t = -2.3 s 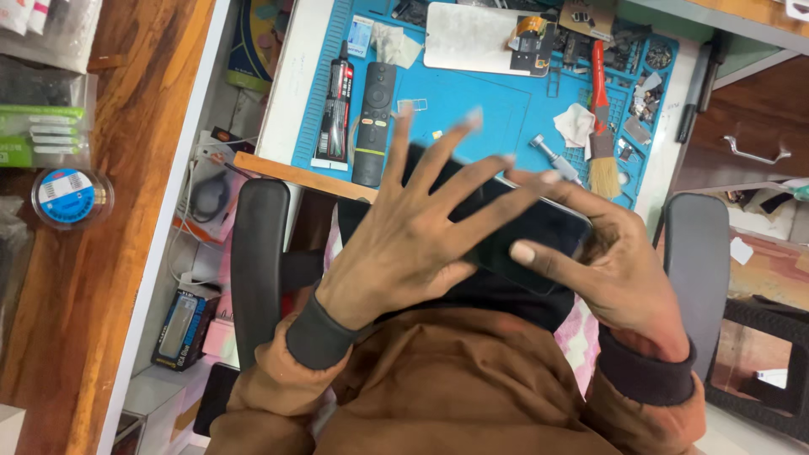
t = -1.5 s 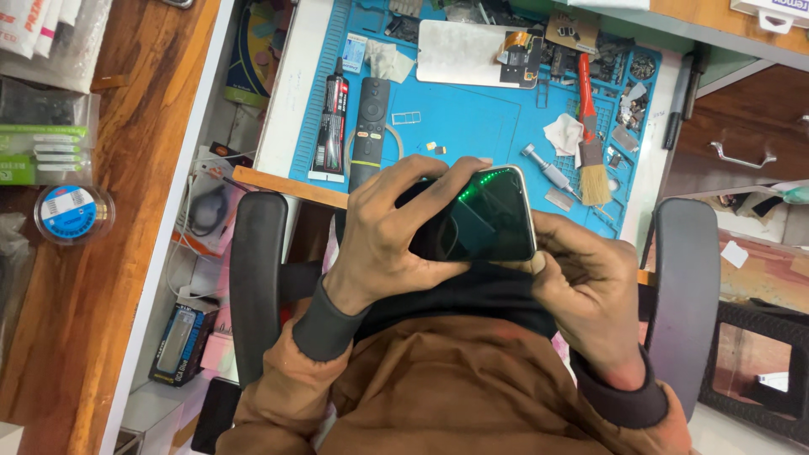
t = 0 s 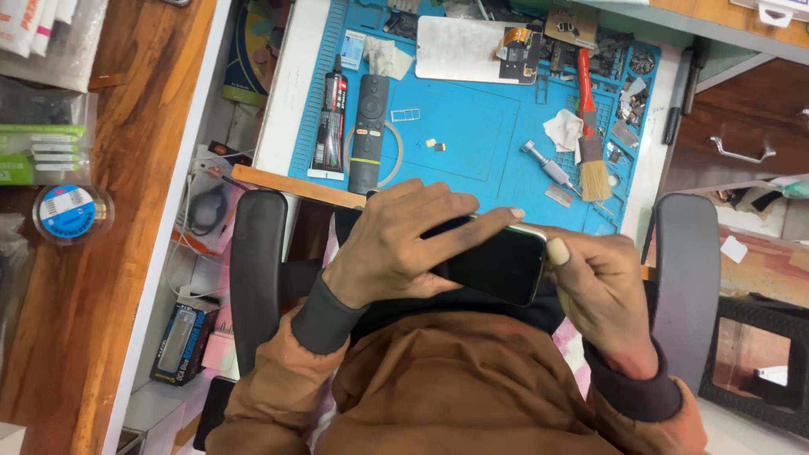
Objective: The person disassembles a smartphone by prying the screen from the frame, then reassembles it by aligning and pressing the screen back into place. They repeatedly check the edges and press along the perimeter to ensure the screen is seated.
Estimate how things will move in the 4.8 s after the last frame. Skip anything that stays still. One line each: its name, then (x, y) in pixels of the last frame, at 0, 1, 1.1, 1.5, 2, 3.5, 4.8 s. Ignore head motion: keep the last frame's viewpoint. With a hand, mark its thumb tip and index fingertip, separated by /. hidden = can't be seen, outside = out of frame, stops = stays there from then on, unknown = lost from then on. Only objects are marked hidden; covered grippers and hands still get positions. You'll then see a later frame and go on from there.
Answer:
smartphone body with black screen: (474, 257) (481, 251) (478, 249) (489, 265) (478, 251) (445, 183) (441, 196)
pale green phone back cover: (541, 253) (547, 245) (545, 243) (561, 262) (543, 243) (456, 174) (451, 185)
left hand: (489, 299)/(512, 211) (492, 292)/(519, 209) (496, 283)/(515, 207) (514, 315)/(529, 213) (482, 279)/(514, 206) (442, 141)/(389, 100) (415, 132)/(401, 104)
right hand: (554, 244)/(524, 233) (551, 245)/(530, 231) (547, 242)/(529, 235) (586, 252)/(546, 234) (545, 243)/(529, 234) (519, 241)/(501, 195) (503, 265)/(483, 226)

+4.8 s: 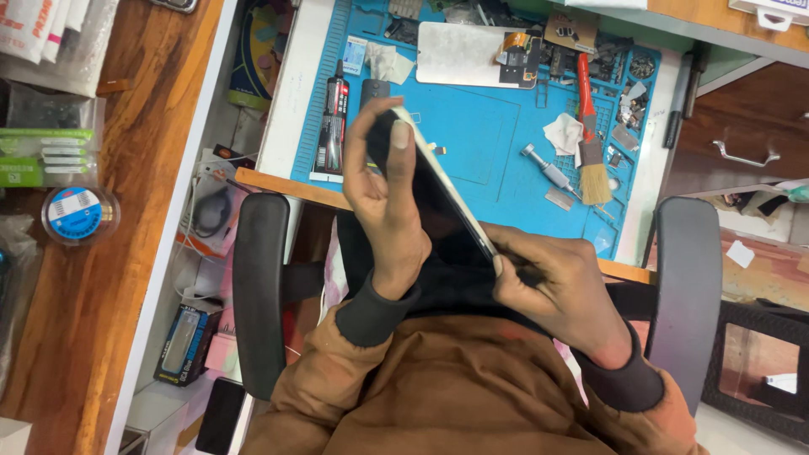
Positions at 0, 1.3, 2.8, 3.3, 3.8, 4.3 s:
smartphone body with black screen: (436, 196) (444, 196) (492, 230) (495, 236) (489, 240) (492, 243)
pale green phone back cover: (446, 185) (453, 187) (528, 215) (535, 224) (520, 237) (525, 218)
left hand: (410, 133)/(396, 106) (484, 240)/(416, 114) (510, 294)/(497, 148) (498, 297)/(514, 175) (516, 284)/(486, 155) (514, 296)/(498, 172)
right hand: (499, 264)/(479, 226) (493, 254)/(489, 229) (534, 204)/(521, 190) (547, 218)/(521, 200) (527, 208)/(510, 188) (530, 222)/(520, 190)

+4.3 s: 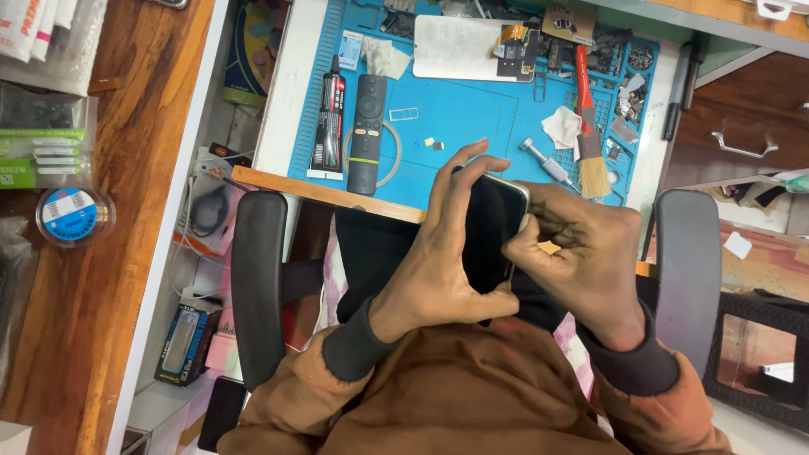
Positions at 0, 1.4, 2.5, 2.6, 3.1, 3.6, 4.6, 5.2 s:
smartphone body with black screen: (488, 240) (459, 211) (461, 228) (462, 228) (484, 220) (504, 218) (535, 249) (507, 264)
pale green phone back cover: (521, 215) (472, 207) (434, 241) (433, 242) (445, 229) (441, 229) (447, 237) (441, 228)
left hand: (511, 293)/(493, 169) (482, 222)/(456, 118) (443, 214)/(467, 148) (438, 213)/(462, 154) (443, 192)/(441, 125) (434, 187)/(432, 130) (506, 255)/(478, 161) (494, 247)/(481, 170)
right hand: (526, 219)/(515, 186) (491, 254)/(481, 188) (440, 294)/(489, 176) (442, 294)/(490, 175) (483, 268)/(489, 196) (505, 234)/(490, 200) (574, 241)/(492, 203) (557, 240)/(468, 211)

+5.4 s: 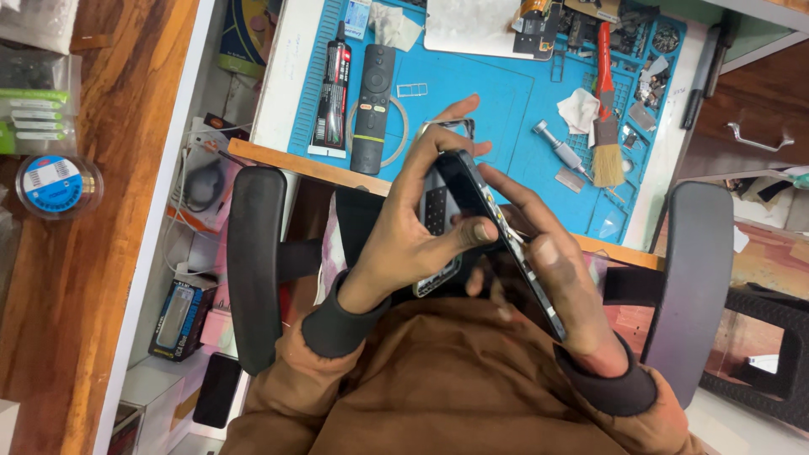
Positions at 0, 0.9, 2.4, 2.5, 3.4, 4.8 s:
smartphone body with black screen: (502, 243) (429, 256) (437, 247) stops
pale green phone back cover: (440, 209) (445, 174) (435, 149) stops
left hand: (501, 243)/(474, 166) (434, 181)/(452, 169) (478, 192)/(445, 186) (478, 192)/(445, 185) (480, 196)/(447, 186) (484, 189)/(444, 189)
right hand: (552, 245)/(495, 178) (482, 254)/(470, 228) (476, 268)/(477, 266) (475, 268)/(477, 266) (472, 270)/(474, 267) (474, 263)/(476, 259)

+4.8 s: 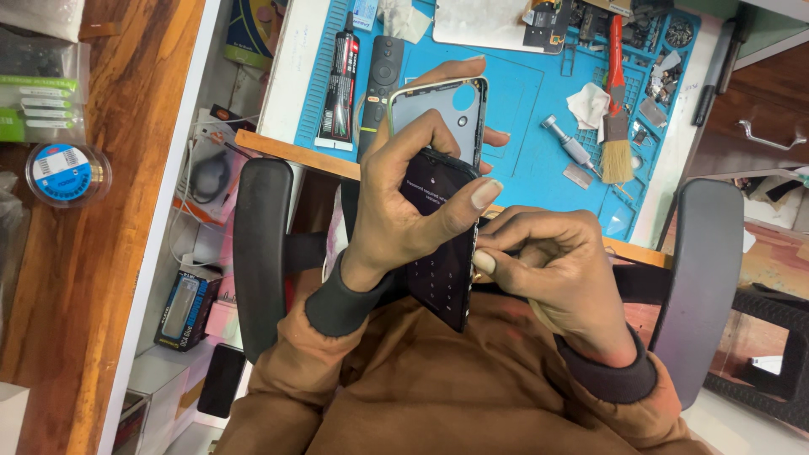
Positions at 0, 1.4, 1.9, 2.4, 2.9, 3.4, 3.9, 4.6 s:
smartphone body with black screen: (441, 240) (468, 194) (461, 203) (437, 200) (447, 206) (445, 202) (441, 196) (438, 195)
pale green phone back cover: (442, 142) (438, 100) (465, 149) (463, 136) (461, 139) stops
left hand: (493, 184)/(452, 184) (440, 139)/(424, 77) (446, 163)/(449, 160) (410, 175)/(437, 152) (426, 183)/(444, 160) (422, 167)/(437, 153) (440, 169)/(437, 154) (415, 172)/(437, 154)
right hand: (481, 260)/(482, 256) (481, 248)/(520, 194) (483, 252)/(515, 201) (492, 249)/(497, 197) (478, 241)/(484, 224) (480, 233)/(483, 222) (474, 242)/(493, 224) (455, 252)/(484, 225)

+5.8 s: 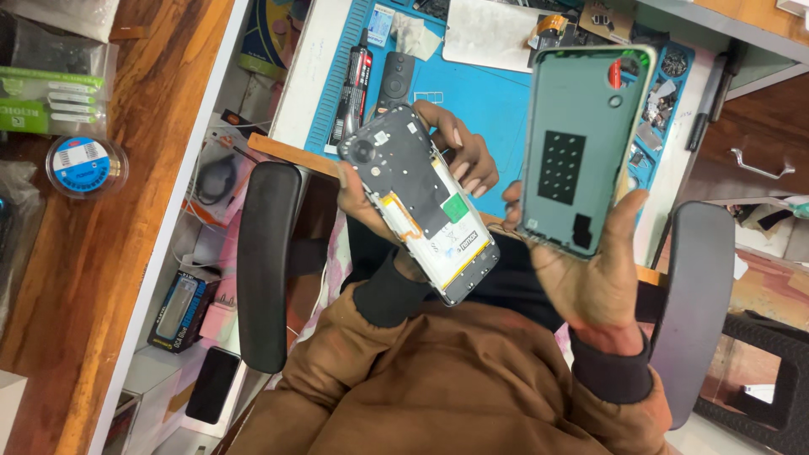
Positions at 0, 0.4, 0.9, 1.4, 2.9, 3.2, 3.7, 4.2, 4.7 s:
smartphone body with black screen: (420, 205) (421, 202) (460, 202) (439, 202) (468, 192) (489, 198) (488, 199) (498, 196) (494, 186)
pale green phone back cover: (582, 152) (542, 179) (518, 183) (479, 177) (480, 192) (503, 198) (498, 193) (532, 203) (537, 182)
left hand: (327, 166)/(445, 151) (348, 173)/(430, 142) (440, 148)/(453, 130) (409, 177)/(447, 102) (456, 140)/(474, 111) (487, 138)/(493, 114) (488, 142)/(497, 112) (549, 164)/(541, 132) (560, 159)/(526, 114)
right hand: (650, 194)/(546, 164) (589, 249)/(507, 201) (526, 233)/(523, 164) (483, 243)/(497, 164) (484, 245)/(478, 186) (496, 232)/(500, 189) (491, 234)/(501, 196) (528, 215)/(519, 209) (518, 211)/(517, 199)

